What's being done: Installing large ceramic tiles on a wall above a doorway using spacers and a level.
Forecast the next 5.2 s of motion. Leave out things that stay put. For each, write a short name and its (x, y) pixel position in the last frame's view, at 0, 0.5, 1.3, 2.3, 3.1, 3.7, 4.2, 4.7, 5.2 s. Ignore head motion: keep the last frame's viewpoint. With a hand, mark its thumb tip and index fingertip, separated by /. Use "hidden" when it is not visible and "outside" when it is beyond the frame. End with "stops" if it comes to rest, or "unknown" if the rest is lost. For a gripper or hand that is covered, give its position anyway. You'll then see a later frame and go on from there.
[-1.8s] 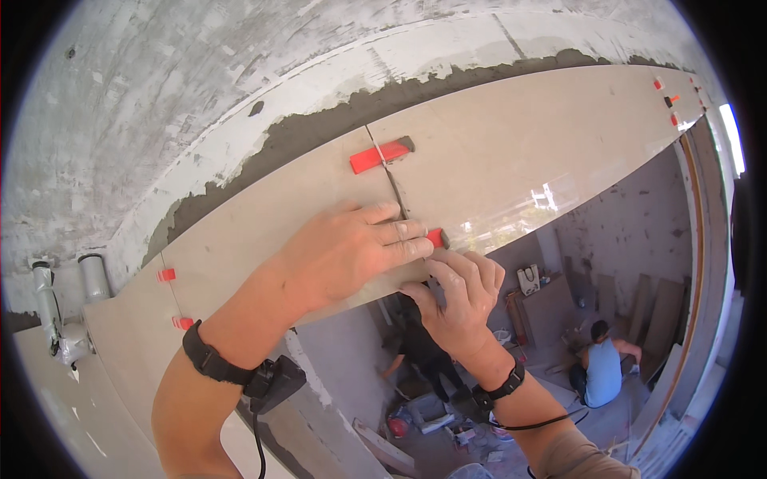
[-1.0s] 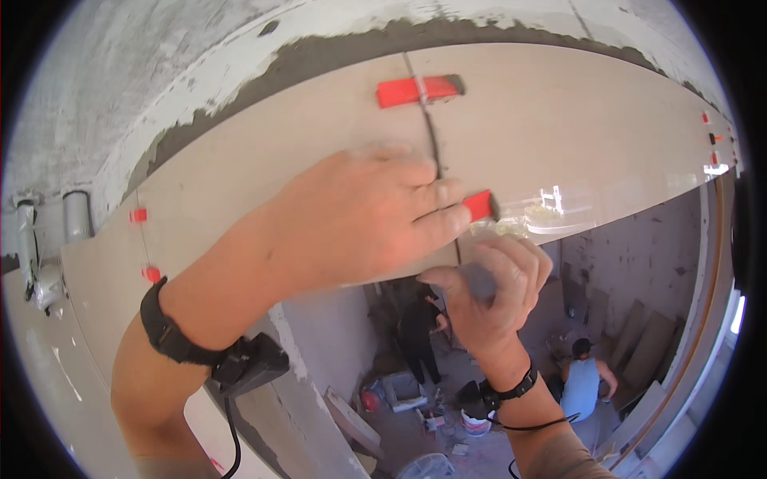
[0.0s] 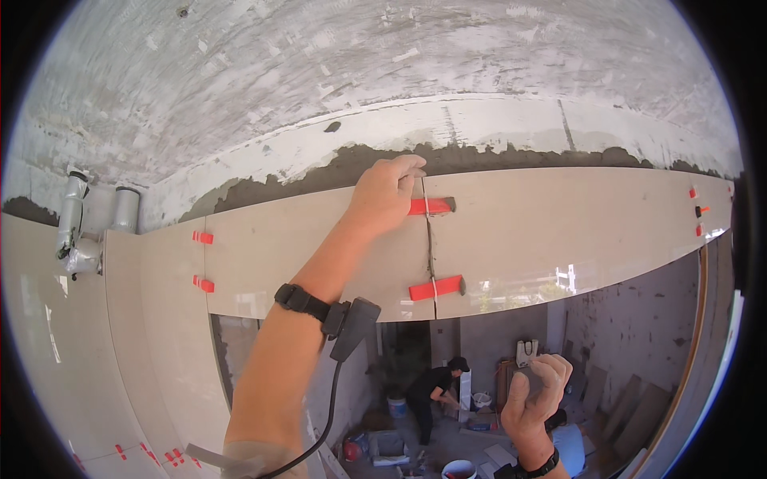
left hand: (408, 172)/(419, 157) (402, 175)/(416, 165) (397, 172)/(396, 172) (392, 177)/(379, 176) (429, 168)/(419, 164) (419, 173)/(423, 166) (413, 173)/(416, 162) (412, 176)/(417, 155) (333, 229)/(330, 208)
right hand: (518, 369)/(534, 362) (531, 375)/(548, 366) (657, 220)/(655, 211) (692, 189)/(689, 175) (661, 190)/(656, 176) (528, 292)/(529, 267) (530, 285)/(532, 268) (525, 288)/(527, 265) (543, 278)/(545, 256)

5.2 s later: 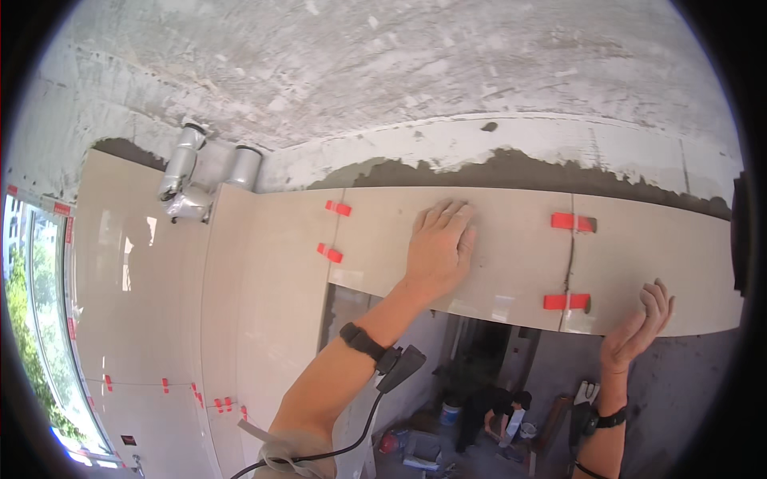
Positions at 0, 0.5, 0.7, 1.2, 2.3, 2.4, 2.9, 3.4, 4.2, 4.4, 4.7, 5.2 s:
left hand: (468, 227)/(468, 206) (320, 197)/(327, 185) (332, 194)/(345, 184) (334, 201)/(342, 186) (411, 363)/(416, 341) (433, 364)/(437, 339) (515, 348)/(518, 320) (522, 329)/(521, 293) (553, 439)/(559, 425) (565, 453)/(569, 442) (581, 469)/(585, 461) (646, 442)/(653, 430)
right hand: (639, 308)/(643, 288) (638, 297)/(642, 277) (645, 298)/(650, 279) (647, 296)/(652, 277) (651, 292)/(655, 275) (655, 294)/(657, 276) (659, 336)/(663, 314) (685, 401)/(690, 386) unknown

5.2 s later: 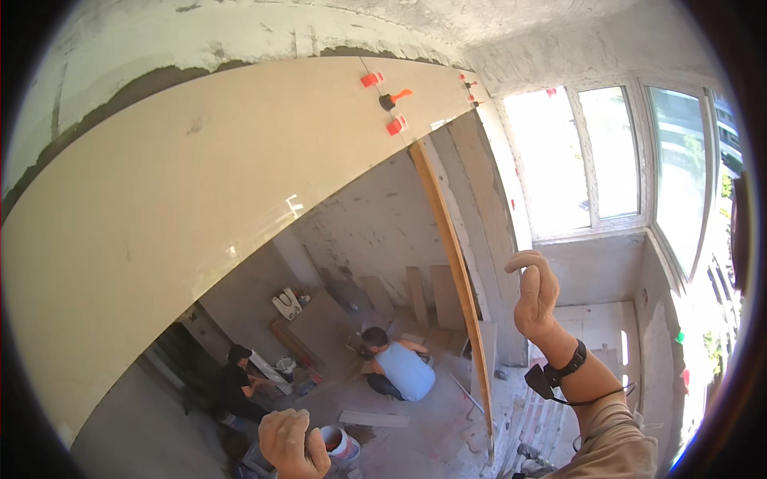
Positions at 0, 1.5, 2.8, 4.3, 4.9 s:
left hand: (313, 427)/(303, 414) (295, 210)/(280, 175) (319, 67)/(320, 63) (320, 73)/(320, 57) (323, 208)/(299, 124)
right hand: (530, 263)/(515, 263) (365, 50)/(353, 51) (399, 192)/(398, 191) (399, 189)/(399, 187) (313, 65)/(313, 44)

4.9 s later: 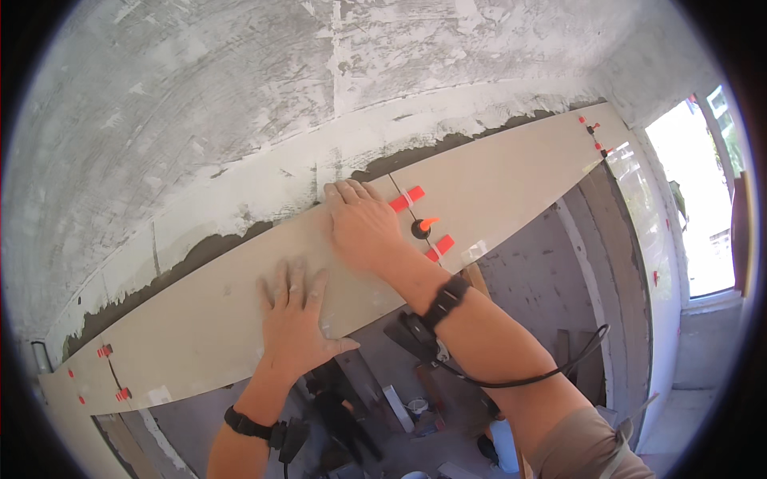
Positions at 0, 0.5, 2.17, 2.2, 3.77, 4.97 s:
left hand: (354, 341)/(326, 272) (345, 342)/(316, 277) (200, 360)/(180, 343) (198, 359)/(179, 342) (185, 363)/(175, 343) (179, 362)/(170, 344)
right hand: (331, 213)/(332, 184) (333, 207)/(339, 190) (370, 184)/(376, 169) (371, 184)/(377, 168) (345, 197)/(349, 183) (370, 299)/(364, 284)

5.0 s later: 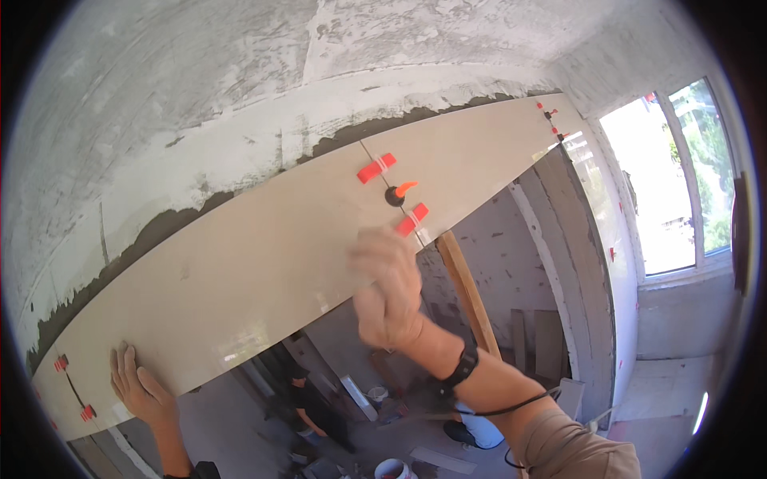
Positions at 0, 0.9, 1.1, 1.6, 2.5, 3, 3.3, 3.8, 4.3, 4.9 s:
left hand: (138, 367)/(125, 346) (141, 363)/(128, 342) (142, 363)/(129, 343) (141, 364)/(129, 345) (165, 348)/(150, 332) (166, 401)/(147, 382) (166, 449)/(150, 435) (121, 443)/(109, 436) (155, 476)/(150, 468) outside
right hand: (357, 268)/(351, 250) (320, 272)/(323, 247) (319, 266)/(321, 245) (393, 136)/(371, 135) (380, 120)/(371, 121) (184, 349)/(174, 339) (139, 411)/(128, 403) (111, 399)/(112, 388) (129, 417)/(119, 411) outside

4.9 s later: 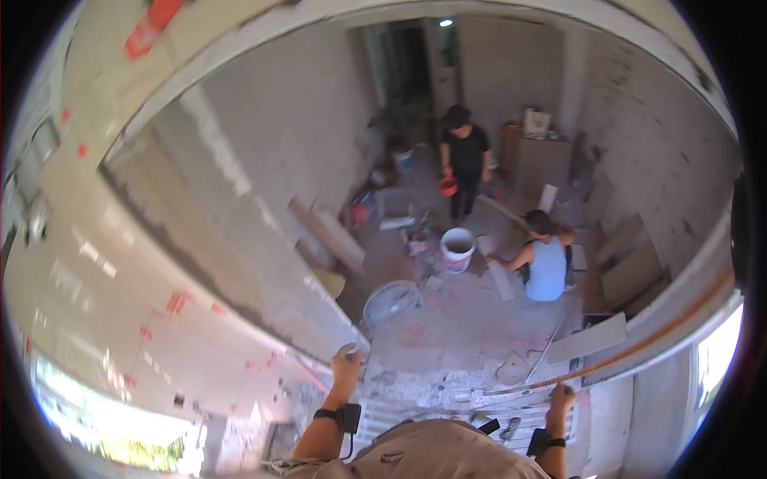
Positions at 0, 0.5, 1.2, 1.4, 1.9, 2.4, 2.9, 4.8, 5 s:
red spirit level: (310, 375) (310, 375) (310, 375) (310, 375) (300, 370) (289, 377) (195, 349) outside hidden
left hand: (356, 349)/(352, 343) (325, 454)/(326, 453) (310, 382)/(299, 379) (298, 373)/(278, 366) (301, 361)/(293, 356) (301, 394)/(291, 382) (220, 377)/(209, 356) unknown
right hand: (562, 377)/(555, 384) (510, 348)/(511, 352) (530, 433)/(532, 434) (516, 443)/(515, 448) (512, 456)/(512, 457) (475, 419)/(480, 421) (426, 384)/(430, 384) unknown

